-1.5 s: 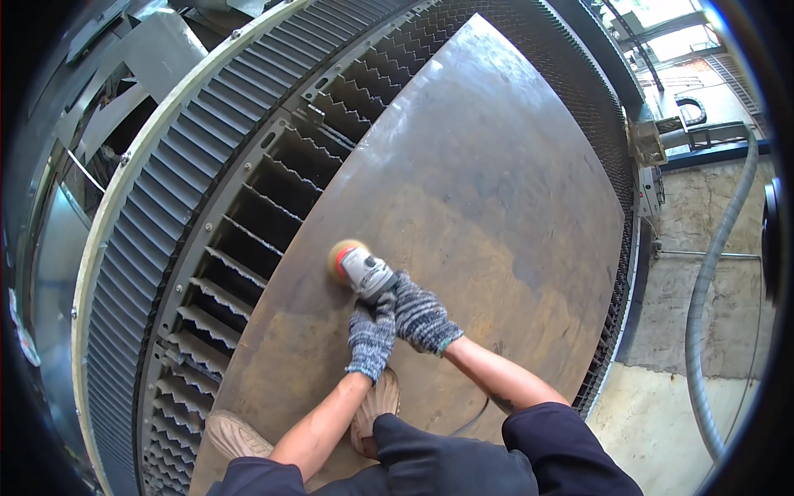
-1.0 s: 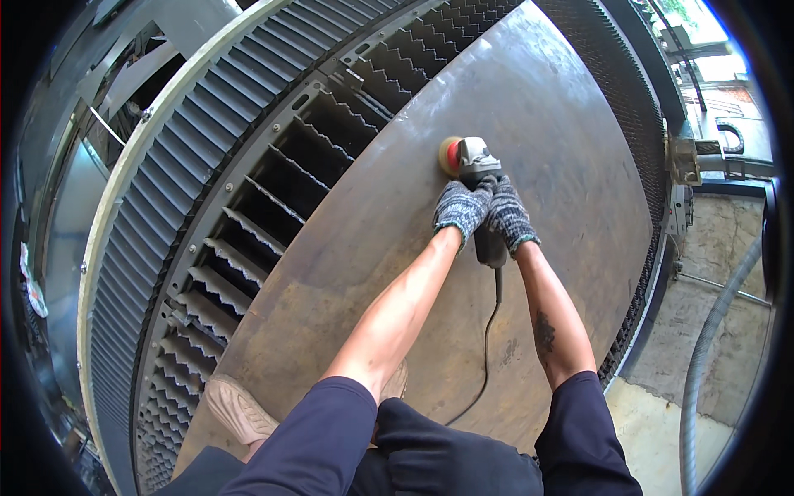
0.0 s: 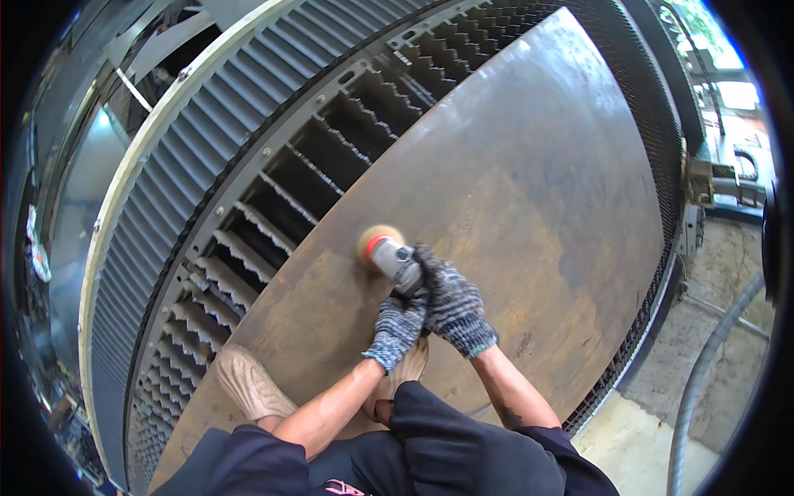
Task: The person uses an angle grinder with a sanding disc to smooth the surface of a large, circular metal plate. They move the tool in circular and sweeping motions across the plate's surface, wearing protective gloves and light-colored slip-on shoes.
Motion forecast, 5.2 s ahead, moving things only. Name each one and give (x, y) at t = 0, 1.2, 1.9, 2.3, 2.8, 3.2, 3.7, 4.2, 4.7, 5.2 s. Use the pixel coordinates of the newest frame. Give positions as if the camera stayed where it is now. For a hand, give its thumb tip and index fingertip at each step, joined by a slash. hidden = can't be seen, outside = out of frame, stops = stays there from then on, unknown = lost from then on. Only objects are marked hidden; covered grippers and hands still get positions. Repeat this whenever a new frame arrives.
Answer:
corded angle grinder with red and yellow disc: (406, 273) (484, 200) (506, 237) (496, 239) (493, 239) (507, 240) (508, 274) (497, 282) (496, 267) (468, 270)
left hand: (426, 291)/(418, 285) (463, 285)/(470, 297) (467, 331)/(466, 326) (452, 312)/(450, 312) (218, 367)/(212, 349) (203, 372)/(200, 354) (285, 392)/(265, 361) (518, 328)/(534, 287) (524, 282)/(527, 257) (503, 314)/(500, 272)
right hand: (415, 295)/(425, 246) (465, 197)/(503, 190) (491, 228)/(522, 221) (488, 238)/(521, 222) (494, 243)/(508, 237) (490, 240)/(516, 225) (486, 278)/(510, 248) (486, 295)/(506, 249) (469, 252)/(486, 227) (466, 292)/(470, 262)

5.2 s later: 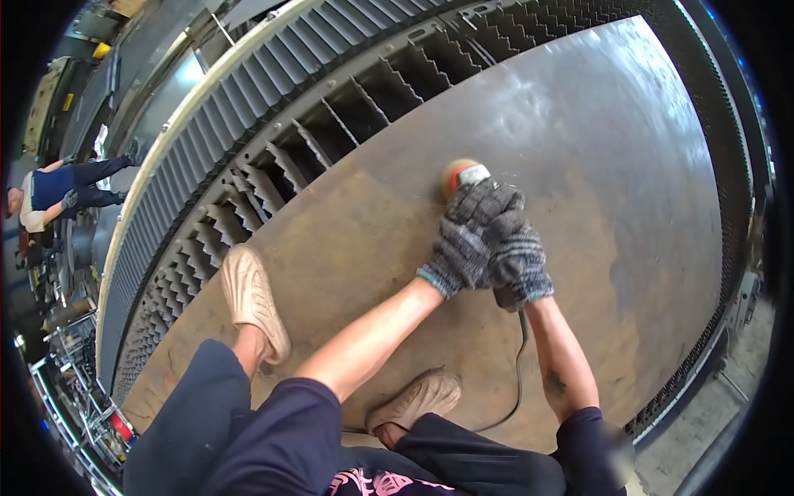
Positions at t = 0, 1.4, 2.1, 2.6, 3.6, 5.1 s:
corded angle grinder with red and yellow disc: (489, 217) (478, 251) (480, 191) (537, 212) (565, 203) (584, 245)
left hand: (515, 271)/(519, 217) (503, 297)/(511, 256) (506, 228)/(512, 179) (560, 252)/(570, 210) (591, 215)/(597, 191) (602, 270)/(614, 245)
right hand: (485, 248)/(497, 220) (471, 277)/(485, 241) (476, 212)/(485, 192) (522, 241)/(530, 228) (559, 209)/(574, 200) (575, 253)/(589, 246)

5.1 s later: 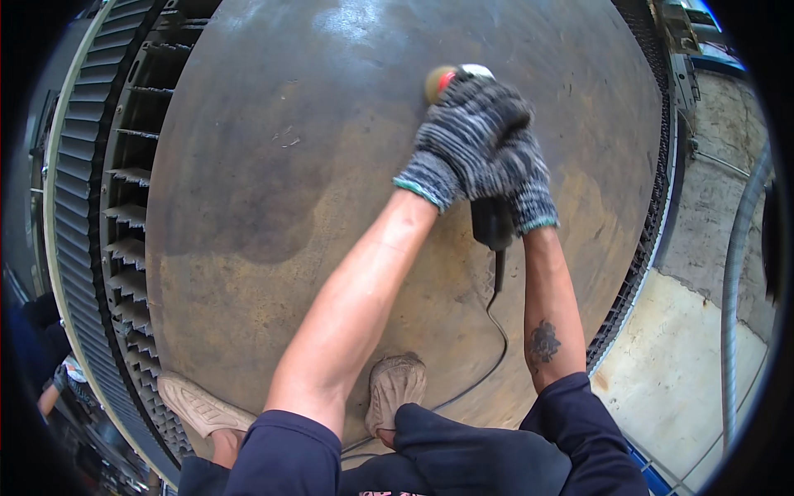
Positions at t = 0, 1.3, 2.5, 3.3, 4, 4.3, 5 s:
corded angle grinder with red and yellow disc: (484, 130) (537, 174) (410, 163) (413, 183) (387, 254) (402, 269) (410, 264)
left hand: (527, 159)/(526, 112) (521, 230)/(515, 187) (448, 237)/(445, 219) (448, 264)/(444, 247) (423, 306)/(420, 285) (415, 317)/(418, 299) (434, 324)/(435, 310)
right hand: (478, 145)/(494, 122) (511, 170)/(544, 153) (382, 192)/(436, 129) (383, 234)/(434, 173) (355, 295)/(396, 227) (357, 311)/(397, 250) (377, 303)/(412, 247)

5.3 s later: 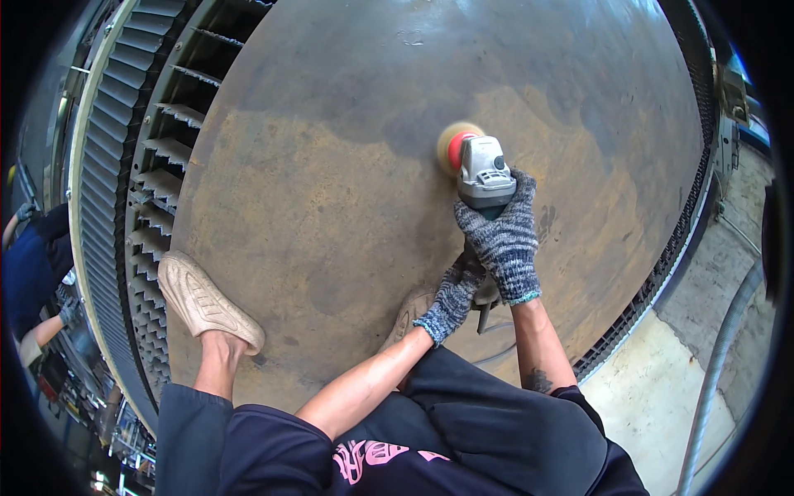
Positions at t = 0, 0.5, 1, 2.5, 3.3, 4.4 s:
corded angle grinder with red and yellow disc: (486, 198) (492, 219) (516, 231) (543, 228) (481, 157) (550, 197)
left hand: (476, 272)/(479, 260) (478, 292)/(481, 273) (490, 286)/(489, 277) (509, 257)/(500, 261) (458, 229)/(459, 221) (522, 232)/(517, 235)
right hand: (461, 208)/(505, 176) (476, 225)/(519, 200) (502, 225)/(542, 214) (536, 214)/(563, 225) (462, 160)/(515, 147) (539, 186)/(571, 195)

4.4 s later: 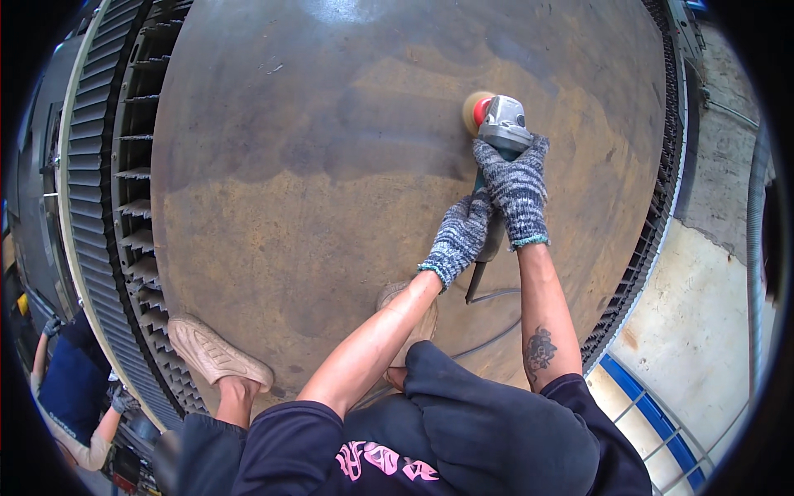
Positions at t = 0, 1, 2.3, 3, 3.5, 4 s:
corded angle grinder with red and yellow disc: (500, 151) (416, 117) (469, 103) (489, 99) (537, 117) (521, 96)
left hand: (483, 200)/(483, 203) (421, 187)/(423, 178) (464, 156)/(469, 155) (479, 141)/(482, 148) (526, 142)/(518, 161) (511, 125)/(507, 149)
right hand: (476, 147)/(522, 141) (381, 123)/(453, 88) (440, 97)/(496, 83) (462, 89)/(516, 81) (520, 100)/(562, 106) (505, 84)/(549, 86)

